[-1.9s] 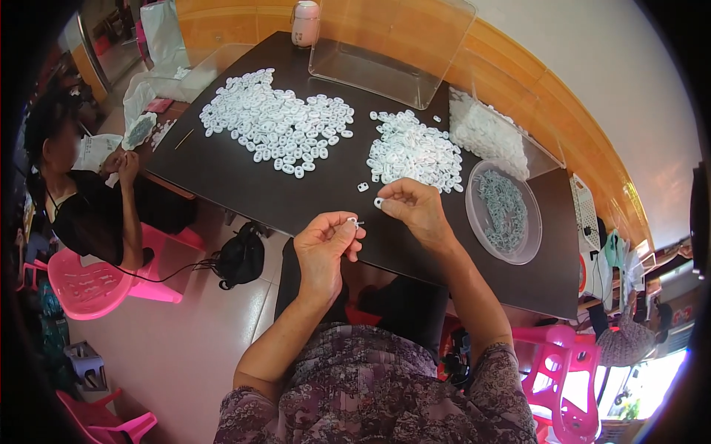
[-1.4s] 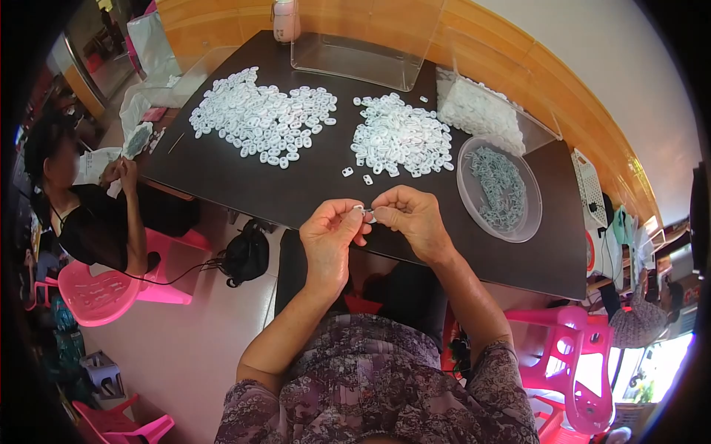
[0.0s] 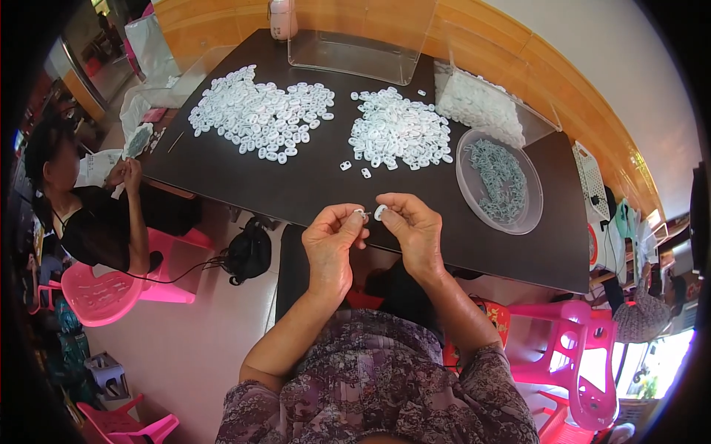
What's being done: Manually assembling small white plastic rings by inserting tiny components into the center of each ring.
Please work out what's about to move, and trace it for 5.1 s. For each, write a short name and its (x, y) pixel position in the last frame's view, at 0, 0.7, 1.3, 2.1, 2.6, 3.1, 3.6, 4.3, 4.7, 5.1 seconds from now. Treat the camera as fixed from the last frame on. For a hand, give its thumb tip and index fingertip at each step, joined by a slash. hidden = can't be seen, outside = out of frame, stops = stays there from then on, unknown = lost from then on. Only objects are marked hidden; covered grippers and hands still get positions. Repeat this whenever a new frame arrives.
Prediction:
small white two-hole plastic piece: (359, 212) (357, 219) (359, 220) (361, 221) (363, 224) (362, 227) (361, 227) (359, 234) (358, 230) (382, 198)
white oval plastic ring: (380, 212) (372, 214) (365, 219) (364, 217) (364, 216) (363, 218) (361, 219) (359, 230) (358, 227) (382, 197)
left hand: (356, 212)/(358, 208) (359, 221)/(359, 214) (361, 222)/(361, 217) (360, 220)/(360, 208) (356, 218)/(358, 205) (355, 221)/(357, 208) (352, 223)/(356, 210) (348, 233)/(354, 220) (349, 227)/(354, 220) (349, 203)/(354, 199)
right hand: (384, 212)/(382, 200) (376, 213)/(371, 203) (369, 217)/(365, 207) (372, 225)/(370, 212) (368, 229)/(368, 209) (366, 233)/(366, 211) (360, 233)/(362, 209) (353, 239)/(362, 222) (357, 230)/(362, 218) (391, 197)/(392, 192)

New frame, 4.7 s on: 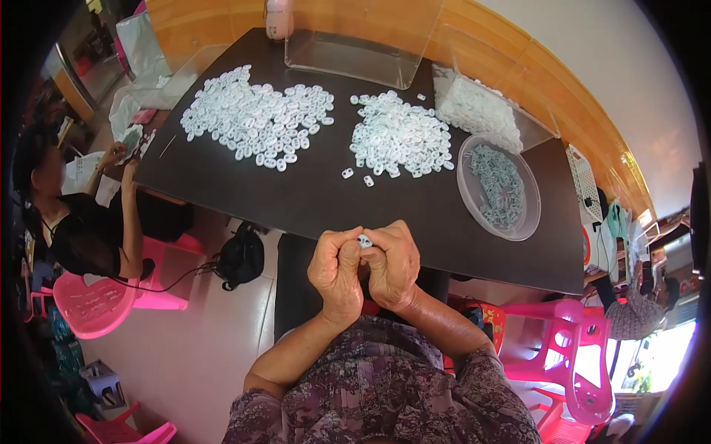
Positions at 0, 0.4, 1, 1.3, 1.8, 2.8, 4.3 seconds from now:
small white two-hole plastic piece: (364, 243) (387, 209) hidden hidden hidden hidden hidden
white oval plastic ring: (364, 241) (387, 208) hidden hidden hidden hidden hidden
small white two-hole plastic piece: (348, 173) (348, 173) (347, 179) (346, 182) (345, 187) hidden (377, 233)
left hand: (356, 241)/(360, 233) (353, 215)/(358, 210) (341, 180)/(342, 180) (338, 184)/(337, 180) (342, 192)/(340, 185) (396, 236)/(391, 232) (379, 233)/(382, 228)
right hand: (363, 243)/(370, 232) (397, 209)/(398, 203) (513, 94)/(514, 87) (489, 173)/(487, 167) (487, 188)/(485, 185) (474, 187)/(476, 187) (391, 236)/(388, 230)

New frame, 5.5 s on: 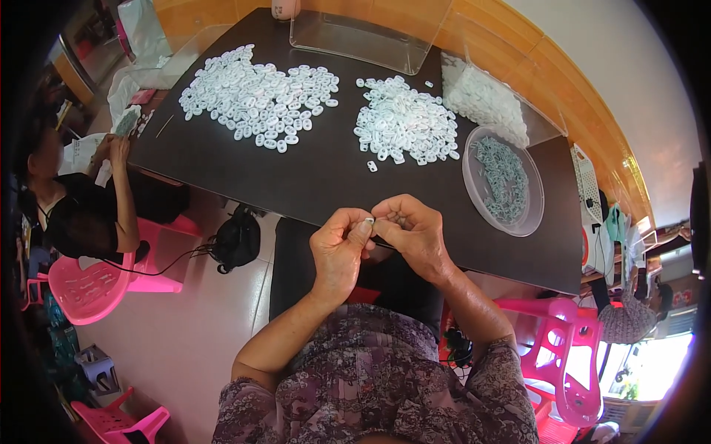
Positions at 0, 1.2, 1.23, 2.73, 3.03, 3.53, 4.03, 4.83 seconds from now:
small white two-hole plastic piece: (370, 220) (359, 207) (359, 208) (359, 202) (362, 208) (363, 212) stops
white oval plastic ring: hidden (386, 166) (386, 167) (377, 213) (379, 210) (381, 209) (377, 210) (369, 213)
tiny gray metal spring: (373, 223) (367, 210) (367, 210) (367, 205) (370, 210) (371, 215) (369, 216) hidden
left hand: (370, 220)/(372, 220) (356, 205)/(360, 204) (356, 205)/(361, 204) (356, 202)/(359, 198) (359, 205)/(364, 206) (362, 213)/(363, 205) (362, 216)/(363, 208) (365, 218)/(365, 210)
right hand: (378, 222)/(378, 213) (394, 172)/(391, 166) (394, 172)/(390, 166) (384, 217)/(380, 207) (384, 207)/(380, 202) (388, 211)/(382, 200) (386, 209)/(381, 202) (377, 217)/(374, 209)

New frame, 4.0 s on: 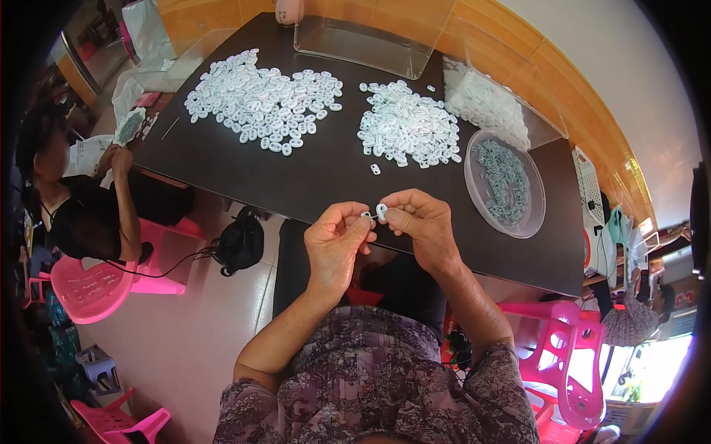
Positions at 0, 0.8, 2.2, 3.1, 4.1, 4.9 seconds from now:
small white two-hole plastic piece: (366, 215) (367, 218) (373, 227) (374, 231) (367, 233) (387, 221)
white oval plastic ring: (381, 212) (373, 214) (374, 219) (375, 222) (367, 229) (387, 217)
left hand: (366, 217)/(367, 209) (370, 219)/(370, 212) (367, 220)/(369, 210) (369, 226)/(369, 211) (356, 229)/(358, 221) (375, 218)/(378, 216)
right hand: (390, 210)/(385, 204) (381, 218)/(379, 211) (376, 231)/(379, 211) (376, 242)/(378, 215) (368, 239)/(372, 219) (386, 225)/(395, 206)

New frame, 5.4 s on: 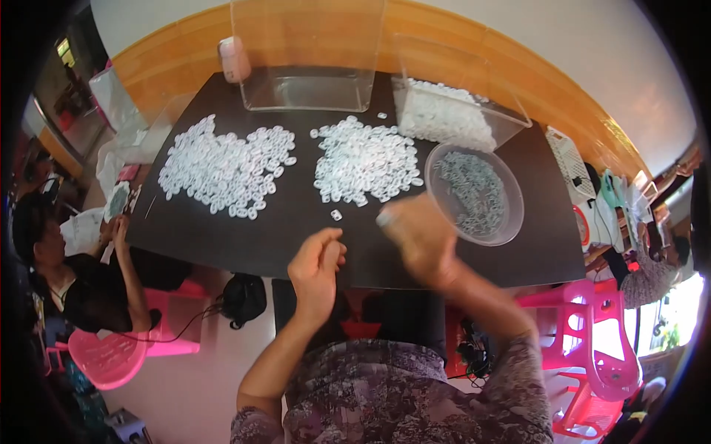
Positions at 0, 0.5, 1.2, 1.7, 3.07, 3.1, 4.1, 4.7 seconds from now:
small white two-hole plastic piece: (336, 214) (343, 226) (354, 243) (365, 257) (416, 260) (415, 262) (354, 262) (352, 268)
tiny gray metal spring: hidden hidden hidden hidden (424, 261) (422, 262) (360, 262) hidden
left hand: (334, 243)/(340, 235) (341, 223)/(336, 216) (348, 244)/(346, 242) (362, 257)/(362, 256) (413, 259)/(415, 256) (413, 260)/(414, 258) (356, 264)/(360, 262) (354, 268)/(356, 268)
right hand: (388, 224)/(391, 216) (484, 86)/(481, 86) (450, 192)/(450, 189) (454, 190)/(449, 185) (430, 262)/(430, 257) (428, 264)/(427, 259) (365, 266)/(367, 257) (364, 267)/(360, 259)

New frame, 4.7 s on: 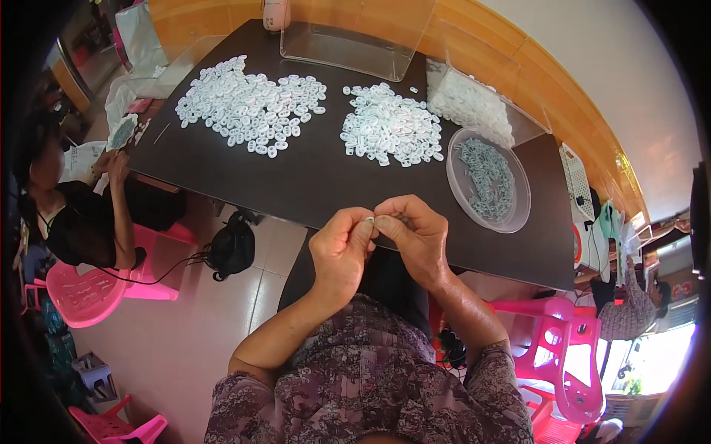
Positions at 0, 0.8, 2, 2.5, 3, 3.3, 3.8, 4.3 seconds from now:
small white two-hole plastic piece: (370, 220) (358, 212) (347, 195) (353, 191) (356, 196) (357, 199) (357, 204) (358, 205)
white oval plastic ring: hidden hidden (381, 181) (373, 201) (377, 204) (376, 204) (372, 197) (367, 199)
left hand: (372, 220)/(373, 221) (358, 214)/(361, 212) (345, 195)/(349, 193) (352, 191)/(356, 186) (354, 196)/(359, 192) (356, 201)/(360, 192) (358, 207)/(361, 198) (359, 210)/(362, 198)
right hand: (383, 220)/(379, 212) (367, 214)/(368, 214) (384, 183)/(388, 177) (377, 202)/(375, 192) (378, 207)/(373, 198) (382, 203)/(377, 193) (380, 199)/(373, 188) (374, 202)/(370, 194)

